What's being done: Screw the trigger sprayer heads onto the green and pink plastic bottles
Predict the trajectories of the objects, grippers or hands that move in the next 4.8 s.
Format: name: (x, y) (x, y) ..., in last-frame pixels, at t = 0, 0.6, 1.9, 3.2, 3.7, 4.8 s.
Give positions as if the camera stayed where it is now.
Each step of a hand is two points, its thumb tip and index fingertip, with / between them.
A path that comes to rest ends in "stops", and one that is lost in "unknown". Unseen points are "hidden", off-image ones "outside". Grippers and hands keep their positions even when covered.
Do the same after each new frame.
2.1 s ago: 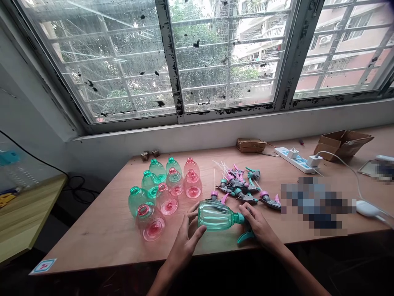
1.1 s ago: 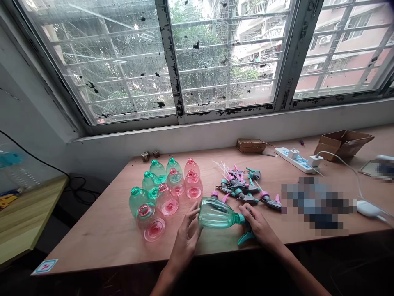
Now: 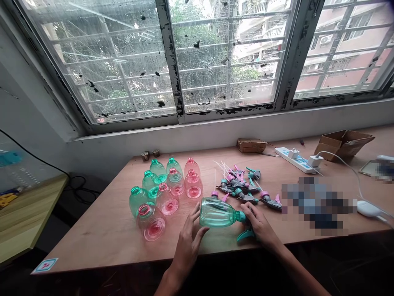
left hand: (206, 226)/(204, 211) (210, 230)/(203, 210) (209, 227)/(204, 214) (208, 228)/(203, 211) (213, 233)/(204, 215) (210, 230)/(205, 212)

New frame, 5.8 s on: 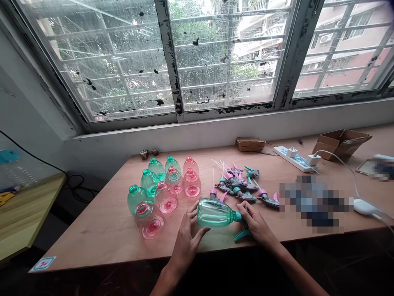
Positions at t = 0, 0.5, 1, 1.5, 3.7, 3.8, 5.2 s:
green plastic bottle: (215, 214) (217, 215) (217, 214) (207, 234) (265, 142) (266, 141) (252, 151)
teal and grey trigger sprayer head: (244, 224) (246, 225) (246, 224) (241, 234) (276, 125) (276, 122) (258, 136)
left hand: (207, 226)/(203, 213) (202, 225)/(203, 213) (208, 227)/(204, 211) (198, 224)/(196, 214) (215, 232)/(218, 217) (215, 233)/(218, 218) (229, 251)/(229, 228)
right hand: (238, 205)/(241, 216) (239, 205)/(241, 217) (239, 205)/(243, 216) (235, 221)/(238, 233) (261, 143)/(270, 134) (262, 141)/(269, 134) (243, 153)/(244, 151)

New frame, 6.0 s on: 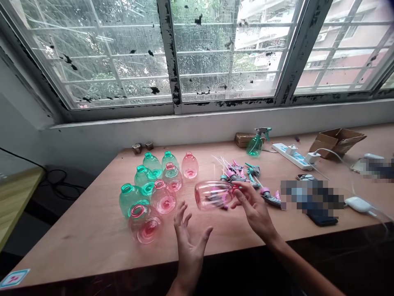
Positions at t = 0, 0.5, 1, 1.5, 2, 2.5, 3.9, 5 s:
pink plastic bottle: (214, 196) (210, 217) (199, 204) (195, 203) (208, 213) (210, 213) (214, 213) (216, 216)
pink and grey trigger sprayer head: (215, 200) (215, 200) (232, 190) (266, 200) (244, 211) (248, 215) (248, 216) (251, 215)
left hand: (207, 225)/(186, 207) (207, 234)/(193, 206) (189, 210)/(191, 198) (186, 209)/(186, 200) (206, 223)/(191, 199) (208, 227)/(194, 201) (211, 225)/(195, 199) (205, 222)/(201, 217)
right hand: (236, 191)/(232, 184) (224, 212)/(218, 201) (242, 205)/(237, 194) (272, 193)/(269, 197) (239, 214)/(236, 204) (240, 215)/(240, 211) stops

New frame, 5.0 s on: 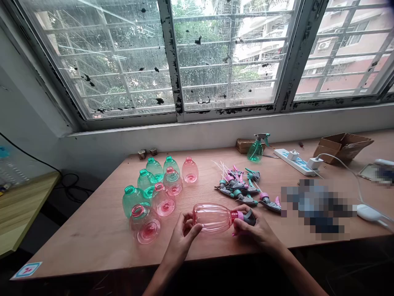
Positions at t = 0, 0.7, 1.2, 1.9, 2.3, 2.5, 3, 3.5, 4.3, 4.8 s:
left hand: (200, 223)/(197, 219) (208, 235)/(196, 203) (208, 238)/(193, 202) (205, 235)/(195, 204) (208, 237)/(194, 206) (209, 238)/(191, 202) (209, 243)/(189, 205) (206, 239)/(193, 203) stops

